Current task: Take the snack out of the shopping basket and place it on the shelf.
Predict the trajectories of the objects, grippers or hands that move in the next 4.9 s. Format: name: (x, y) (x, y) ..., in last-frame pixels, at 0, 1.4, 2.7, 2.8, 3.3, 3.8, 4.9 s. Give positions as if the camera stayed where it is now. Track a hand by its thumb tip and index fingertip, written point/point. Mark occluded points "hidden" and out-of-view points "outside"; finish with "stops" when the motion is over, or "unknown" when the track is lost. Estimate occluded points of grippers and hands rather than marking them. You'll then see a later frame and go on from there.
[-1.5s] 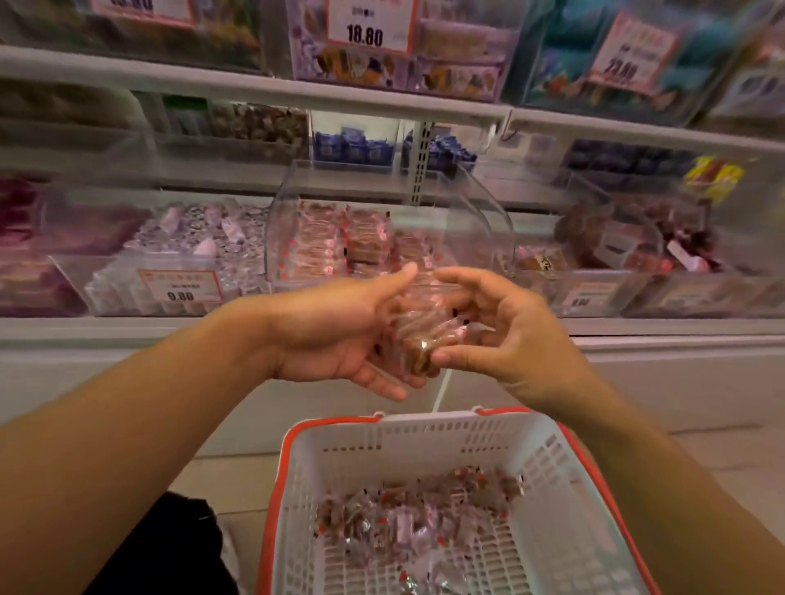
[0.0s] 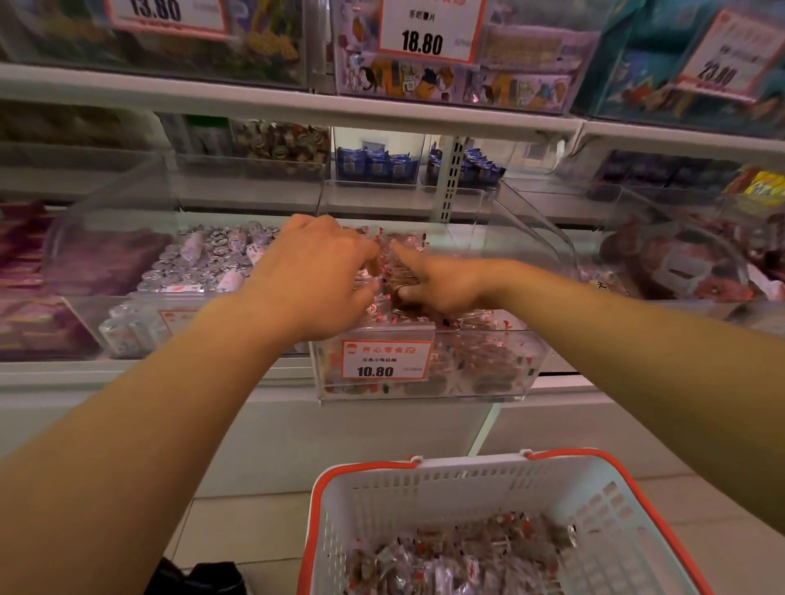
bunch of clear-wrapped brown snacks: hidden (446, 588) (472, 589) (484, 567) (478, 437) (508, 401) (488, 325)
left hand: (386, 276)/(380, 261) (412, 584)/(358, 555) (470, 590)/outside (475, 540)/(495, 562) (465, 474)/(478, 456) (545, 404)/(560, 437) (479, 371)/(485, 268)
right hand: (397, 292)/(388, 237) outside/(520, 563) (477, 574)/(477, 543) (475, 541)/(480, 511) (507, 422)/(494, 395) (532, 436)/(524, 355) (496, 365)/(493, 320)

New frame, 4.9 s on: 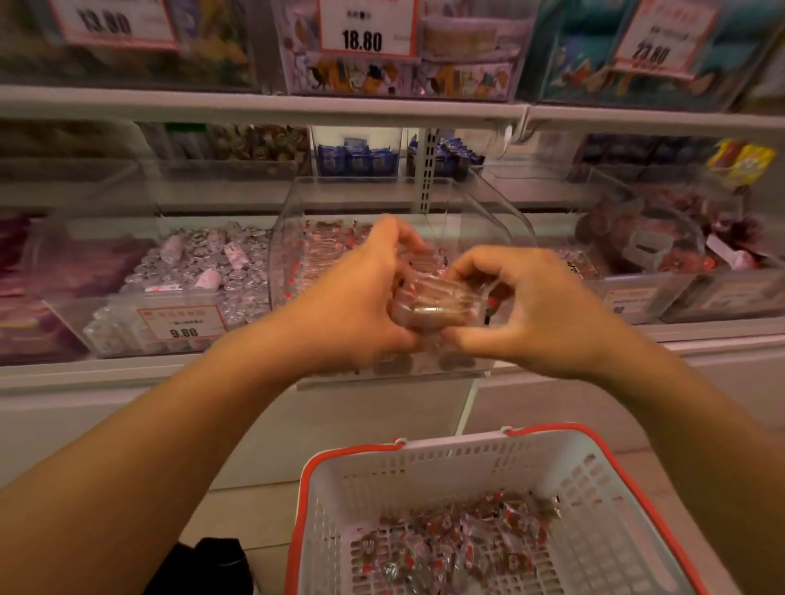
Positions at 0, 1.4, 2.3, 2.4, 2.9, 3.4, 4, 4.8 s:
bunch of clear-wrapped brown snacks: hidden hidden hidden hidden (439, 562) (444, 546) (456, 456) (467, 400)
left hand: (431, 347)/(430, 250) (396, 260)/(378, 276) (403, 580)/(365, 532) (398, 575)/(378, 538) (409, 553)/(401, 568) (424, 560)/(431, 547) (462, 443)/(477, 457) (481, 414)/(515, 420)
right hand: (442, 339)/(439, 297) (456, 244)/(441, 257) (473, 550)/(523, 495) (473, 545)/(509, 505) (467, 545)/(468, 546) (461, 522)/(452, 513) (465, 474)/(464, 428) (488, 425)/(477, 337)

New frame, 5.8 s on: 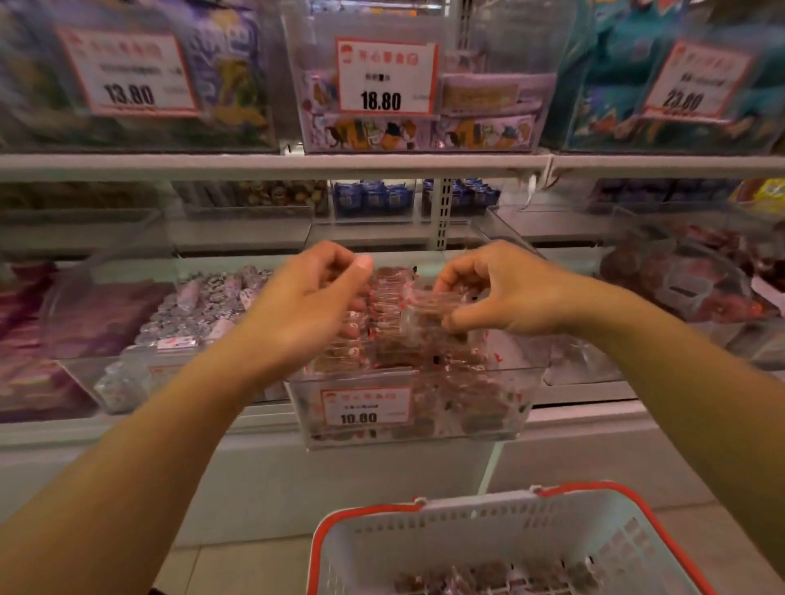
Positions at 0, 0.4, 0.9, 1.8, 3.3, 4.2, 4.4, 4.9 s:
bunch of clear-wrapped brown snacks: (429, 314) (399, 335) (403, 337) hidden hidden hidden hidden hidden
bunch of clear-wrapped brown snacks: hidden hidden hidden outside outside (503, 534) (512, 518) (531, 476)
left hand: (368, 256)/(371, 270) (398, 345)/(397, 326) (403, 341)/(397, 335) outside outside (450, 534)/(462, 544) (469, 532)/(482, 526) (512, 502)/(553, 486)
right hand: (439, 326)/(433, 307) (401, 373)/(400, 331) (413, 332)/(413, 310) outside outside (543, 561)/(519, 530) (547, 549)/(530, 525) (577, 471)/(563, 456)

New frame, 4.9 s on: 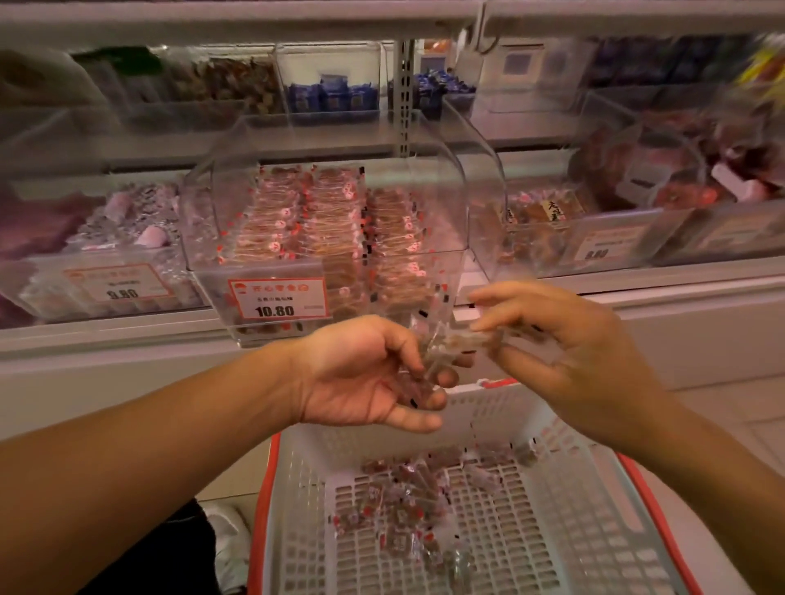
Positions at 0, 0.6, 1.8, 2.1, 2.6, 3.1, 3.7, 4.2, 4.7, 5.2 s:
bunch of clear-wrapped brown snacks: (442, 353) (436, 347) (382, 200) (351, 229) (339, 240) (334, 250) (337, 250) (346, 249) (342, 250) hidden
left hand: (420, 375)/(470, 365) (448, 363)/(470, 357) (314, 187)/(328, 213) (317, 200)/(324, 232) (333, 224)/(318, 242) (321, 239)/(293, 268) (324, 253)/(317, 254) (339, 251)/(347, 218) (341, 242)/(340, 211) (334, 238)/(325, 201)
right hand: (482, 344)/(469, 331) (502, 346)/(499, 289) (372, 220)/(368, 196) (344, 246)/(340, 222) (347, 254)/(338, 238) (341, 258)/(330, 247) (332, 267)/(367, 256) (367, 265)/(357, 238) (324, 191)/(323, 232) (337, 136)/(357, 171)

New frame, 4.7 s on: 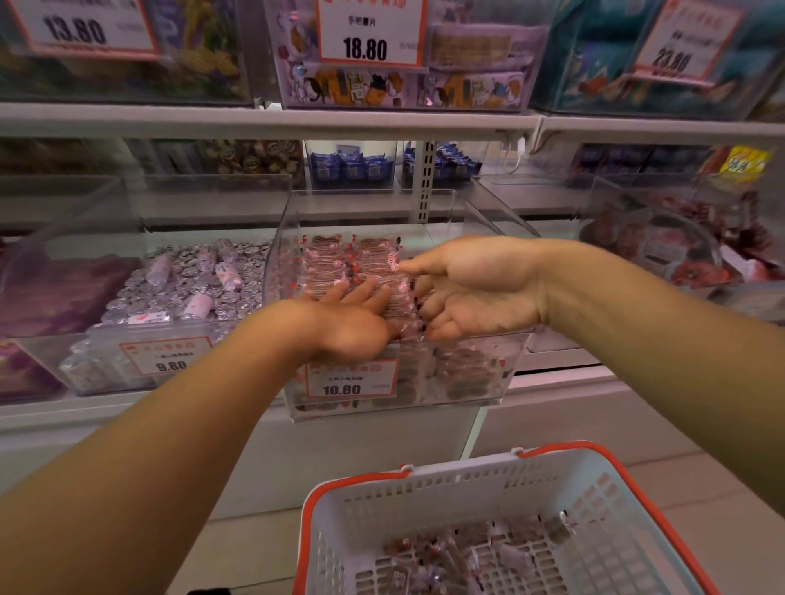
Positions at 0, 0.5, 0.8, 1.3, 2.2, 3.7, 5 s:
bunch of clear-wrapped brown snacks: hidden hidden hidden hidden (498, 538) outside (468, 475)
left hand: (399, 315)/(389, 282) (387, 310)/(372, 271) (391, 287)/(382, 284) (446, 568)/(419, 541) outside/(421, 567) outside (472, 469)/(489, 455)
right hand: (396, 271)/(393, 309) (385, 212)/(395, 241) (384, 207)/(398, 213) (515, 554)/(534, 525) (492, 559)/(500, 530) outside (518, 487)/(516, 455)

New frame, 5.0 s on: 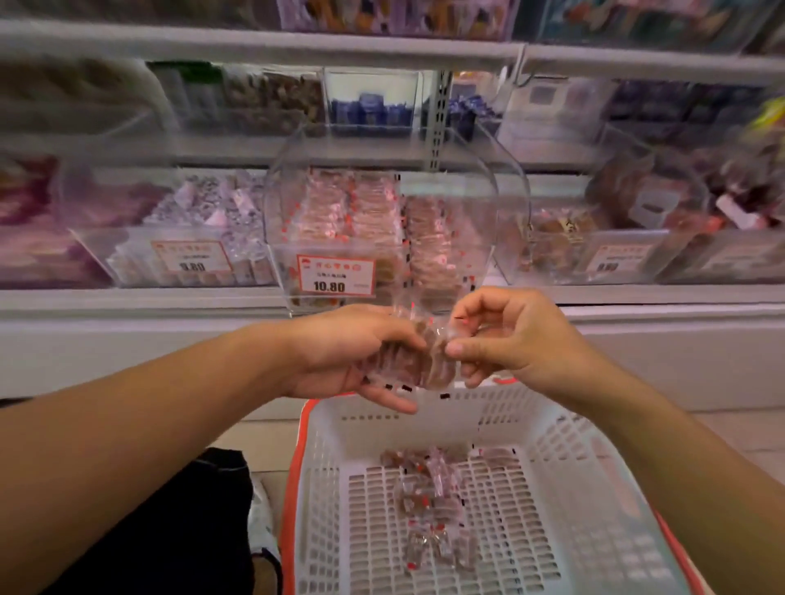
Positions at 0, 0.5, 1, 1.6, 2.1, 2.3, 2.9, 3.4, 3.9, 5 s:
bunch of clear-wrapped brown snacks: (417, 352) (432, 311) (449, 204) (416, 182) (417, 187) (418, 188) (416, 187) hidden hidden hidden
left hand: (421, 349)/(441, 345) (468, 340)/(482, 317) (434, 181)/(428, 184) (374, 218)/(371, 194) (374, 218)/(371, 193) (373, 218)/(371, 195) (444, 359)/(429, 360) (409, 527)/(385, 471) (413, 526)/(405, 494) (395, 522)/(393, 526)
right hand: (450, 356)/(453, 332) (447, 318)/(441, 265) (442, 234)/(438, 210) (420, 190)/(418, 174) (429, 180)/(420, 170) (431, 180)/(424, 173) (490, 366)/(492, 358) (438, 552)/(473, 482) (434, 521)/(435, 498) (433, 512)/(447, 523)

